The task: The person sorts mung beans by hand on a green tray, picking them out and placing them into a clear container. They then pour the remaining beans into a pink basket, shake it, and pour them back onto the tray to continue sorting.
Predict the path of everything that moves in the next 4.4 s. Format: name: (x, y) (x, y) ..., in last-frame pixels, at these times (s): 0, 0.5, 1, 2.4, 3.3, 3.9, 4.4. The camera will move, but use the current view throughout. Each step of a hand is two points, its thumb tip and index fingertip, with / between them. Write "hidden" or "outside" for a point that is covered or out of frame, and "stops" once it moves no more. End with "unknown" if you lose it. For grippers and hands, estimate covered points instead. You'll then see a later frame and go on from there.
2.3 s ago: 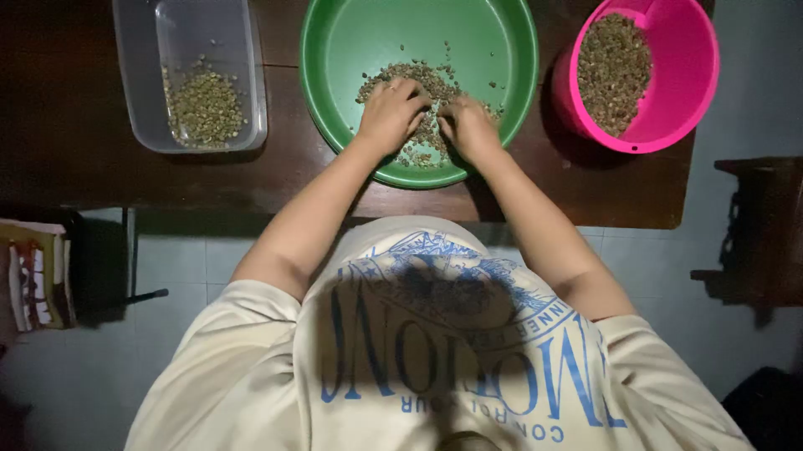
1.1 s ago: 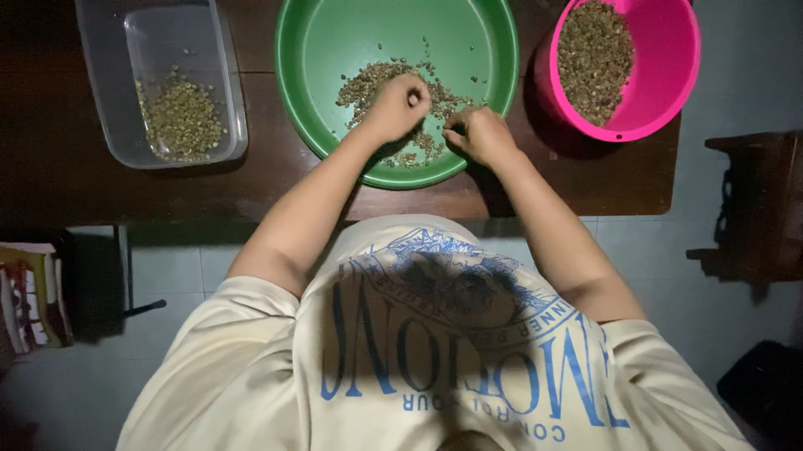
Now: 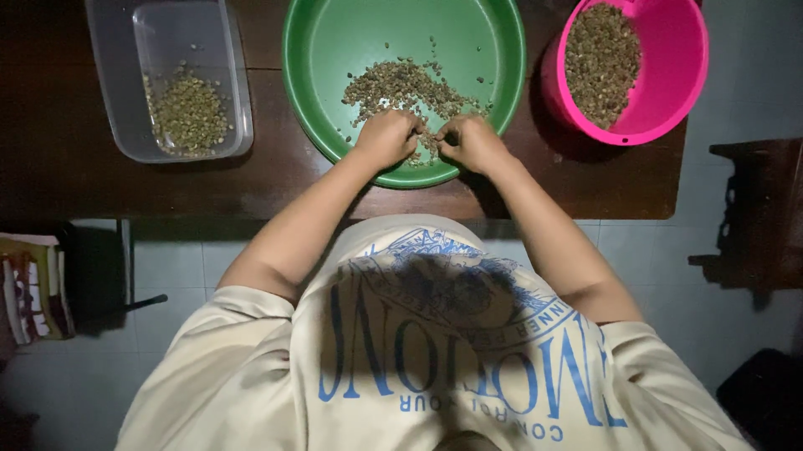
left hand: (414, 141)/(421, 132) (428, 149)/(429, 141) (431, 152)/(432, 145) (419, 145)/(422, 140) (416, 111)/(421, 121) (418, 137)/(416, 132) (399, 87)/(404, 105)
right hand: (444, 147)/(440, 136) (441, 146)/(440, 137) (442, 141)/(443, 133) (439, 147)/(445, 143) (437, 146)/(436, 136) (440, 134)/(442, 138) (458, 107)/(446, 118)

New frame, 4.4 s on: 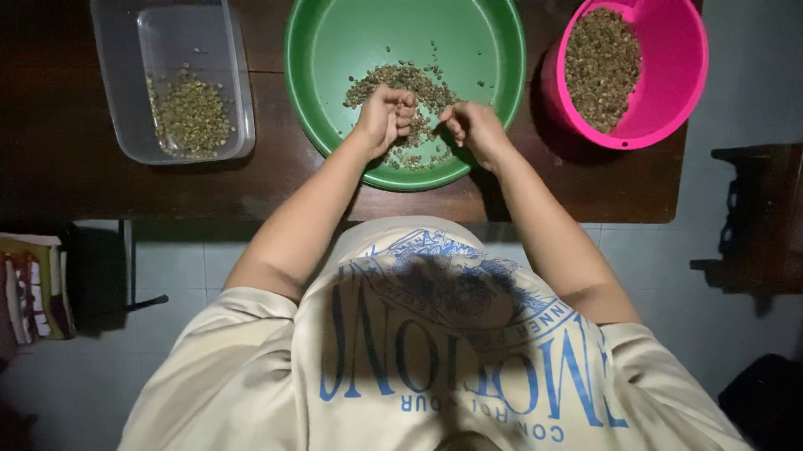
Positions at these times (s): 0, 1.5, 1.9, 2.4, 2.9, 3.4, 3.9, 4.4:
loose pile of mung beans: (412, 99) (412, 99) (412, 99) (412, 99) (412, 99) (440, 127) (471, 116) (480, 122)
handful of mung beans: hidden (428, 110) (402, 107) (367, 127) hidden hidden hidden hidden
left hand: (398, 88)/(403, 106) (392, 92)/(416, 88) (352, 83)/(390, 67) (328, 85)/(353, 53) (394, 101)/(400, 55) (431, 130)/(418, 89) (443, 168)/(447, 130) (454, 158)/(452, 116)
right hand: (457, 108)/(445, 119) (459, 99)/(447, 92) (440, 94)/(414, 64) (412, 101)/(392, 68) (449, 105)/(431, 73) (440, 129)/(463, 87) (468, 168)/(461, 129) (489, 146)/(485, 113)

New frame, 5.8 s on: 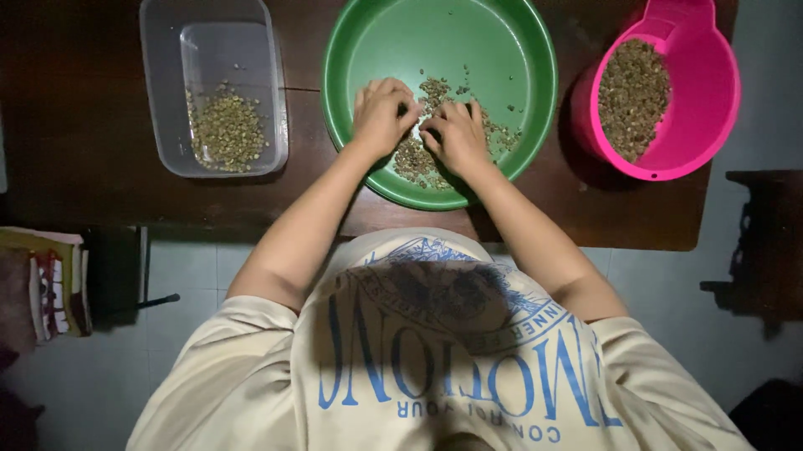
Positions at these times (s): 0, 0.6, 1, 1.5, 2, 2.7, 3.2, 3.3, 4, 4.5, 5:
left hand: (420, 109)/(410, 111) (410, 122)/(405, 110) (408, 118)/(402, 114) (387, 85)/(394, 99) (410, 118)/(406, 113) (396, 80)/(406, 92) (409, 107)/(409, 99) (408, 110)/(409, 101) (379, 69)/(386, 79) (411, 117)/(412, 109) (415, 114)/(413, 103)
right hand: (423, 138)/(424, 130) (448, 110)/(450, 107) (482, 101)/(463, 100) (439, 127)/(439, 119) (473, 102)/(461, 118) (438, 115)/(435, 103) (438, 129)/(441, 120) (440, 127)/(445, 120) (487, 95)/(479, 103) (441, 114)/(440, 105) (438, 122)/(443, 117)

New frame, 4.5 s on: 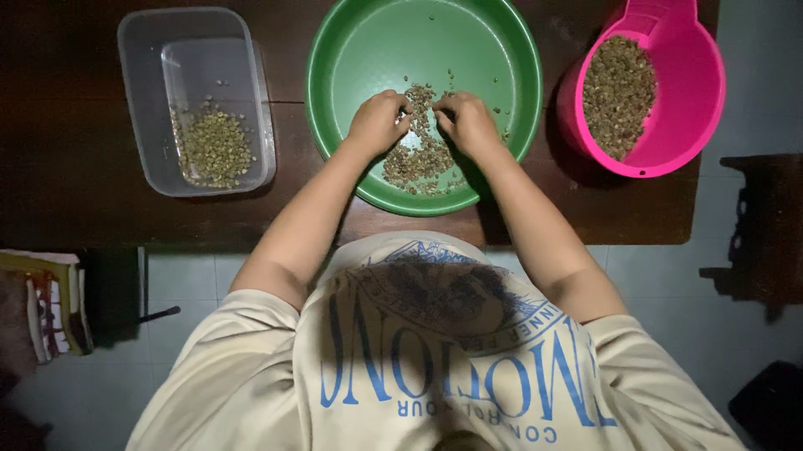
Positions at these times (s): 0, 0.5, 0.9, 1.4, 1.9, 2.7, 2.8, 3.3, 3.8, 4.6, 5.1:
loose pile of mung beans: (420, 143) (420, 143) (420, 143) (420, 143) (420, 143) (420, 143) (420, 143) (420, 143) (420, 143) (346, 147) (332, 158)
handful of mung beans: hidden hidden hidden hidden hidden (429, 110) (424, 107) (356, 123) (315, 154) hidden hidden
left hand: (408, 120)/(409, 112) (412, 117)/(410, 106) (414, 119)/(415, 105) (413, 116)/(411, 108) (419, 117)/(414, 112) (388, 90)/(417, 79) (382, 89)/(411, 72) (315, 113)/(339, 81) (262, 108)/(283, 78) (322, 157)/(332, 148) (311, 153)/(312, 144)
right hand: (438, 116)/(436, 107) (435, 124)/(439, 118) (447, 117)/(451, 119) (474, 92)/(460, 103) (436, 116)/(438, 109) (464, 98)/(452, 94) (462, 98)/(448, 91) (394, 110)/(369, 87) (361, 117)/(341, 89) (364, 178)/(352, 150) (376, 183)/(364, 157)

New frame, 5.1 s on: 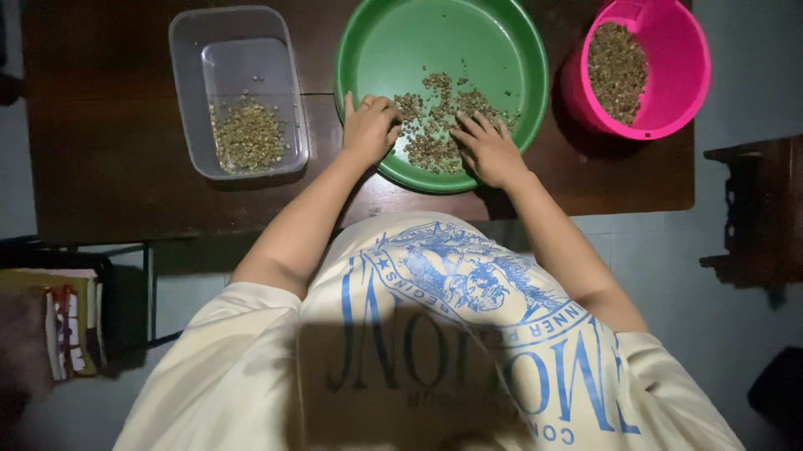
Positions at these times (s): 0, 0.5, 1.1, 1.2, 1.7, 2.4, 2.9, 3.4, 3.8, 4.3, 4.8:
left hand: (397, 129)/(399, 120) (410, 126)/(409, 120) (412, 133)/(413, 127) (411, 132)/(412, 124) (398, 107)/(406, 116) (415, 138)/(414, 134) (399, 95)/(412, 100) (413, 132)/(410, 125) (399, 134)/(400, 131) (399, 86)/(408, 105) (411, 155)/(409, 146)
right hand: (463, 156)/(451, 130) (444, 148)/(431, 126) (429, 141)/(430, 131) (437, 136)/(436, 125) (425, 144)/(425, 138) (454, 113)/(452, 104) (441, 124)/(438, 121) (432, 139)/(438, 136) (504, 93)/(486, 103) (435, 128)/(445, 119) (435, 136)/(445, 124)

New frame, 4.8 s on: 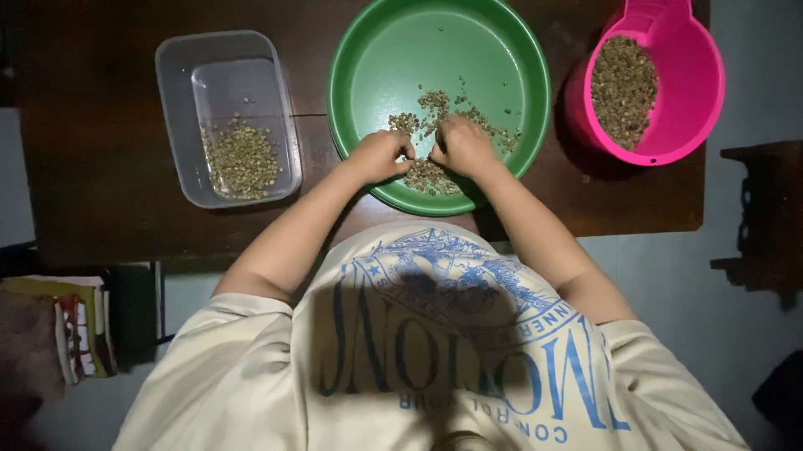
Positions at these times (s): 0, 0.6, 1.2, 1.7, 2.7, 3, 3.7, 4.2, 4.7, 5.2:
left hand: (411, 166)/(409, 157) (424, 165)/(420, 156) (412, 117)/(420, 129) (403, 127)/(401, 119) (398, 135)/(397, 132) (391, 99)/(388, 112) (406, 135)/(406, 132) (409, 136)/(408, 132) (386, 104)/(391, 114) (347, 90)/(385, 80)
right hand: (435, 147)/(445, 135) (497, 113)/(492, 118) (446, 157)/(442, 147) (443, 149)/(445, 144) (441, 133)/(438, 125) (427, 137)/(422, 129) (448, 129)/(452, 131) (456, 94)/(450, 97) (436, 109)/(441, 103) (430, 96)/(412, 94)

